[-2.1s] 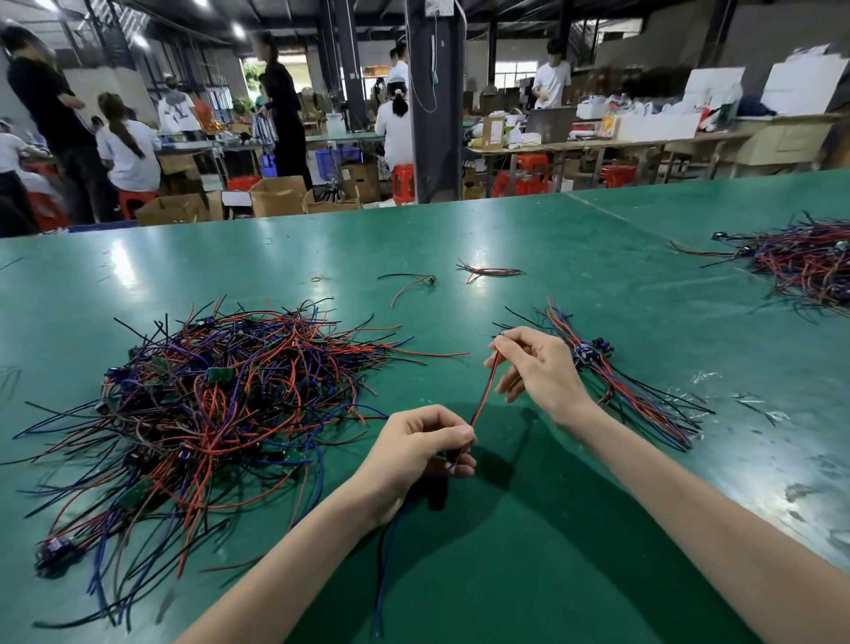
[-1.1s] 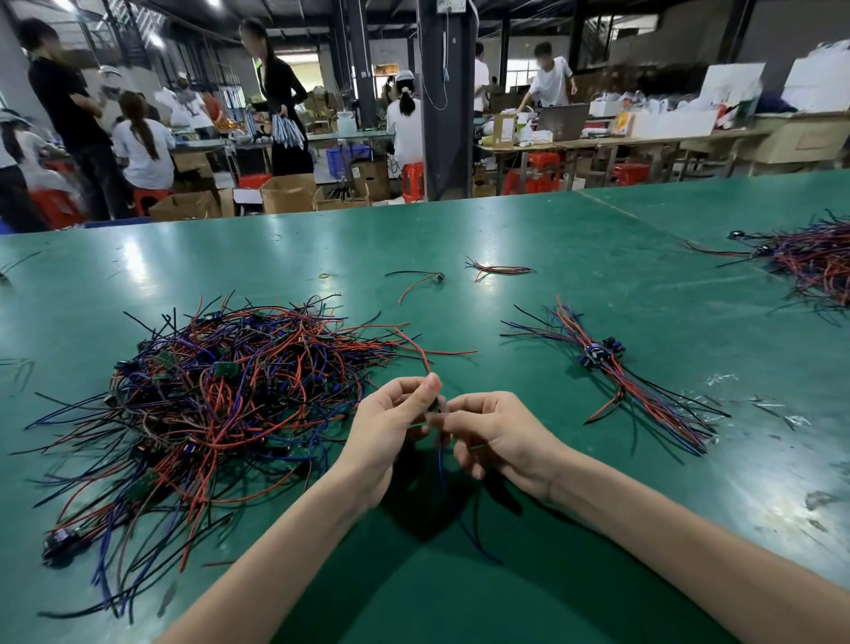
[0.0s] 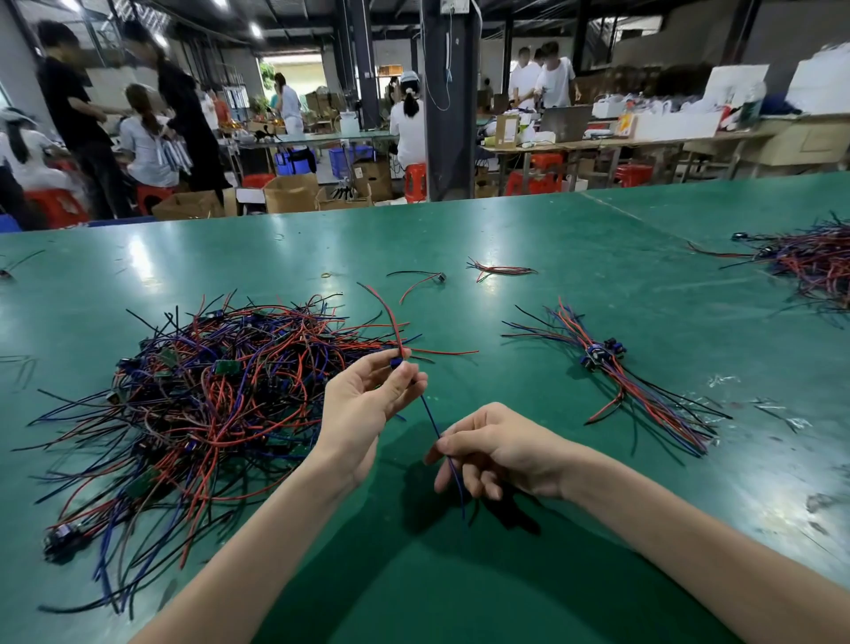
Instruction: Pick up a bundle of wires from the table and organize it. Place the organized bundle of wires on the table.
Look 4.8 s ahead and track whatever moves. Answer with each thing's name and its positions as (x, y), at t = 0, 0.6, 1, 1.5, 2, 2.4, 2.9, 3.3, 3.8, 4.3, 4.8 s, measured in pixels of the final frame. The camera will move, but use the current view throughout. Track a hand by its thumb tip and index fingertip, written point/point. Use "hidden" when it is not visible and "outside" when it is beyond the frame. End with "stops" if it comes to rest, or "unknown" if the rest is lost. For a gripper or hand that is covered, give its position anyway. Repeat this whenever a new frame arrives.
small circuit module with red, black and blue wires: (401, 364) (381, 347) (376, 350) (418, 381) (470, 347) (603, 343) (611, 348) hidden hidden hidden hidden
left hand: (408, 367)/(408, 357) (388, 348)/(390, 337) (385, 351)/(384, 343) (421, 379)/(428, 371) (447, 390)/(449, 382) (450, 398)/(430, 407) (445, 398)/(417, 411) (456, 408)/(442, 417) (451, 394)/(434, 408) (269, 297)/(266, 304) (260, 338)/(266, 343)
right hand: (437, 445)/(429, 462) (438, 463)/(435, 483) (445, 476)/(425, 487) (448, 415)/(437, 439) (482, 365)/(481, 368) (620, 361)/(617, 370) (638, 380)/(640, 363) (562, 349)/(567, 357) (500, 396)/(512, 400) (494, 410)/(505, 413) (492, 404)/(502, 409)

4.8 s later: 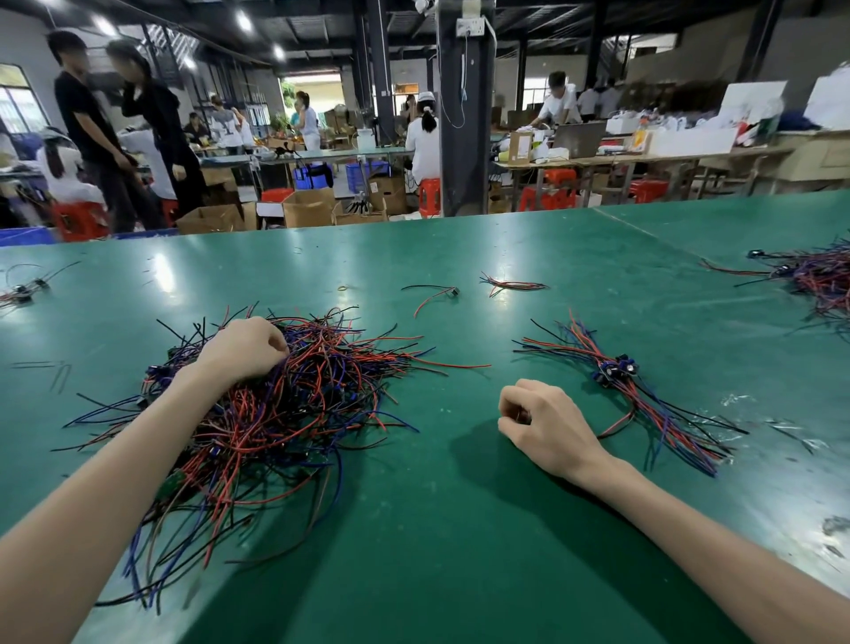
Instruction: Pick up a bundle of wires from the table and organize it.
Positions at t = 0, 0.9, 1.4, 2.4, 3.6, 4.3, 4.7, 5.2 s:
small circuit module with red, black and blue wires: (282, 353) (263, 270) (446, 389) (493, 384) (485, 421) (480, 445) (472, 446) (475, 456)
left hand: (280, 351)/(286, 356) (274, 242)/(279, 235) (450, 369)/(465, 347) (456, 404)/(472, 421) (495, 429)/(490, 439) (485, 434)/(492, 444) (487, 429)/(485, 442) (490, 443)/(485, 453)
right hand: (504, 420)/(514, 424) (496, 403)/(503, 420) (492, 393)/(498, 414) (496, 383)/(475, 375) (489, 400)/(487, 394) (477, 419)/(483, 401) (478, 404)/(486, 401) (523, 375)/(521, 378)

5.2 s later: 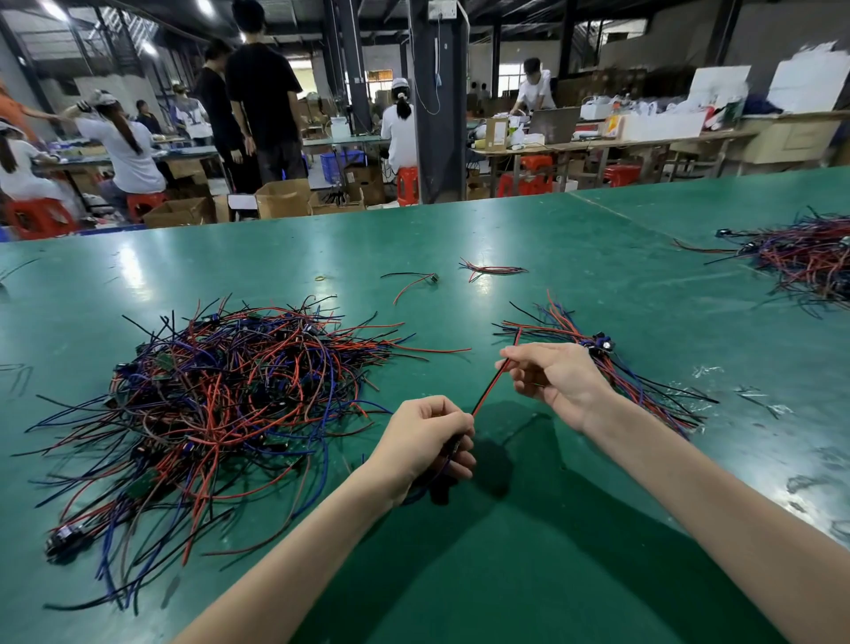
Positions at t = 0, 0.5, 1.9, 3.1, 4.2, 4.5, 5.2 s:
small circuit module with red, black and blue wires: (457, 436) (453, 437) (434, 428) (440, 434) stops
left hand: (471, 423)/(467, 432) (462, 427)/(461, 436) (448, 414)/(447, 425) (457, 419)/(455, 429) (465, 411)/(465, 424) (461, 409)/(461, 421) (465, 417)/(463, 424)
right hand: (503, 354)/(501, 357) (504, 344)/(511, 351) (482, 332)/(488, 334) (493, 334)/(495, 336) (495, 333)/(487, 333) stops

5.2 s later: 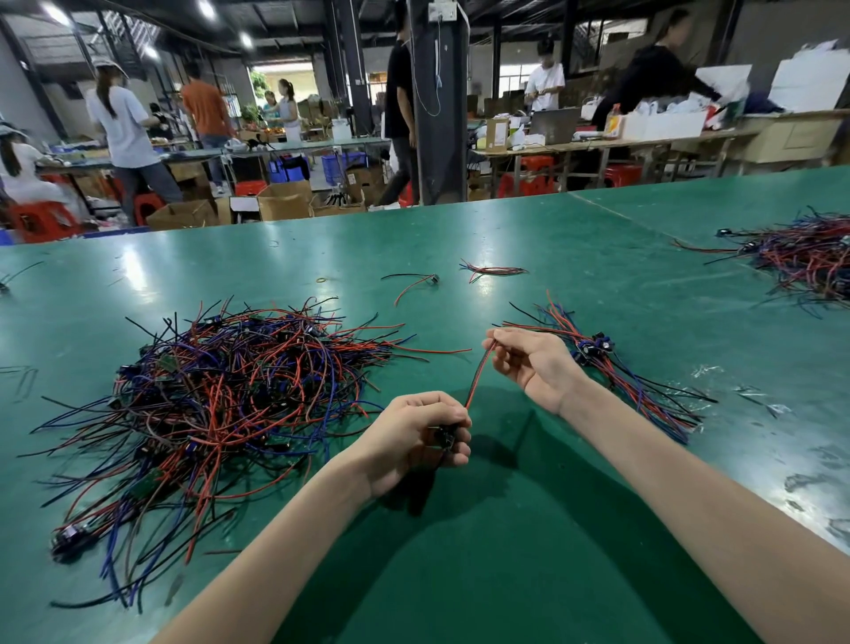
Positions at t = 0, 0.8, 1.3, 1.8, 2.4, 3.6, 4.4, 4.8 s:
small circuit module with red, black and blue wires: (445, 434) (401, 380) (403, 363) (404, 361) (395, 357) (364, 347) (344, 339) (341, 339)
left hand: (465, 417)/(463, 424) (404, 357)/(411, 362) (415, 367)/(415, 354) (424, 371)/(414, 342) (416, 369)/(407, 346) (384, 355)/(372, 335) (367, 345)/(352, 327) (363, 344)/(349, 326)
right hand: (493, 337)/(487, 336) (409, 414)/(414, 419) (414, 397)/(412, 396) (413, 406)/(415, 409) (410, 410)/(414, 410) (409, 432)/(419, 431) (417, 442)/(419, 435) (413, 441)/(417, 432)

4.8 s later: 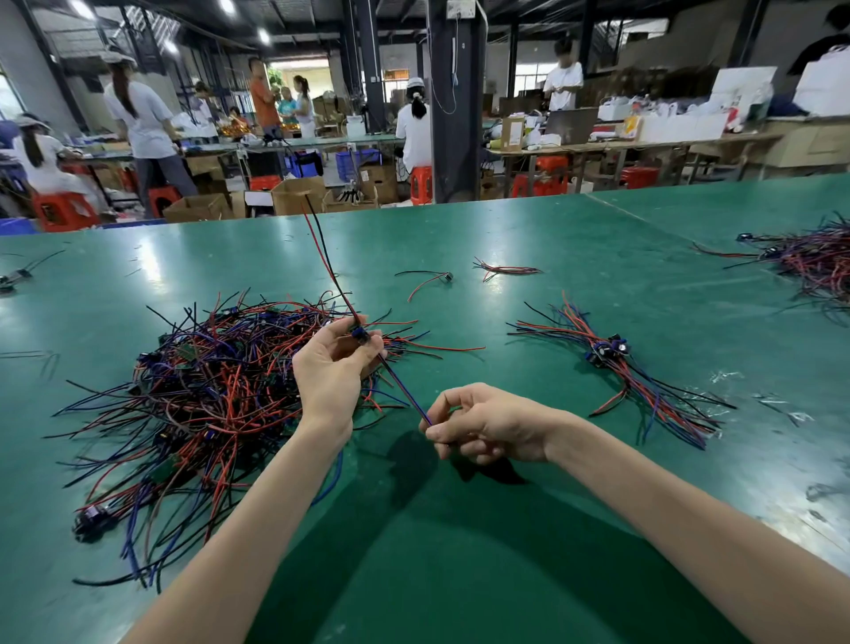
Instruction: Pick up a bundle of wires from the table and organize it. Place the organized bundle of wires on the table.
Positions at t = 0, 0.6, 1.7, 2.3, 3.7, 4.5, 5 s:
small circuit module with red, black and blue wires: (360, 332) (357, 329) (388, 343) (545, 297) hidden hidden hidden
small circuit module with black, blue and brown wires: hidden hidden hidden hidden (326, 324) (450, 371) (453, 395)
left hand: (381, 338)/(368, 320) (378, 337)/(363, 318) (410, 350)/(396, 334) (446, 370)/(437, 352) (311, 330)/(329, 316) (435, 375)/(443, 362) (447, 391)/(431, 358)
right hand: (429, 436)/(433, 427) (432, 436)/(430, 429) (442, 376)/(432, 403) (560, 319)/(560, 326) (508, 378)/(507, 364) (474, 381)/(467, 374) (461, 393)/(462, 388)

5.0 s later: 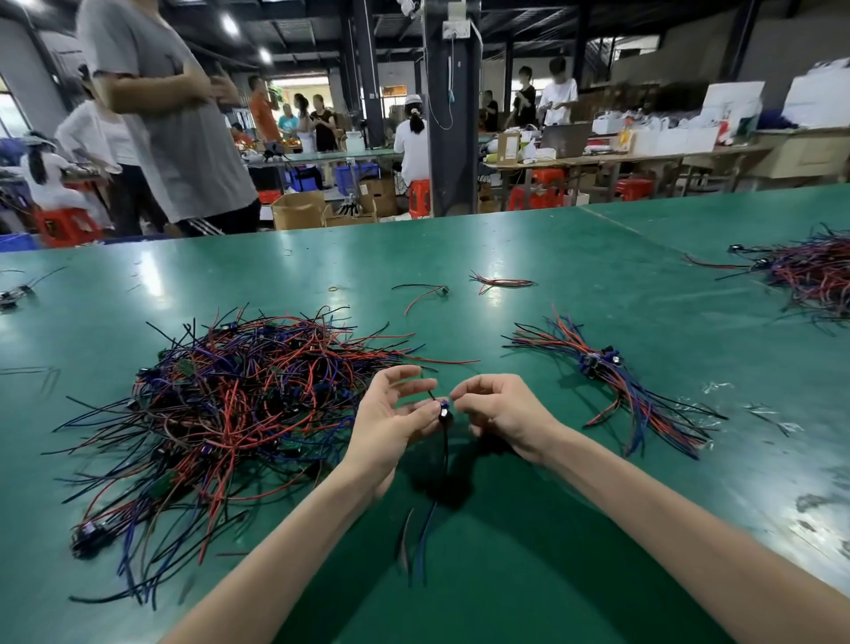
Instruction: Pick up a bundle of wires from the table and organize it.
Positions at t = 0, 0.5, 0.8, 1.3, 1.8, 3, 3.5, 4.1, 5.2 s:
small circuit module with black, blue and brown wires: (444, 410) (438, 405) (435, 396) (469, 277) (456, 295) stops
small circuit module with red and black wires: hidden hidden hidden hidden hidden (335, 332) (402, 258) (427, 387) hidden
left hand: (438, 405)/(423, 373) (429, 403)/(419, 368) (428, 393)/(409, 361) (414, 407)/(418, 387) (400, 430)/(429, 399) (412, 422)/(428, 406) (398, 417)/(412, 397) (410, 375)/(424, 365) (404, 394)/(420, 385)
right hand: (453, 408)/(454, 402) (445, 392)/(449, 397) (432, 412)/(435, 408) (477, 262)/(468, 285) (394, 360)/(377, 340) (336, 335)/(336, 334) (398, 248)/(392, 248) (425, 380)/(407, 375) (430, 322)/(445, 309)

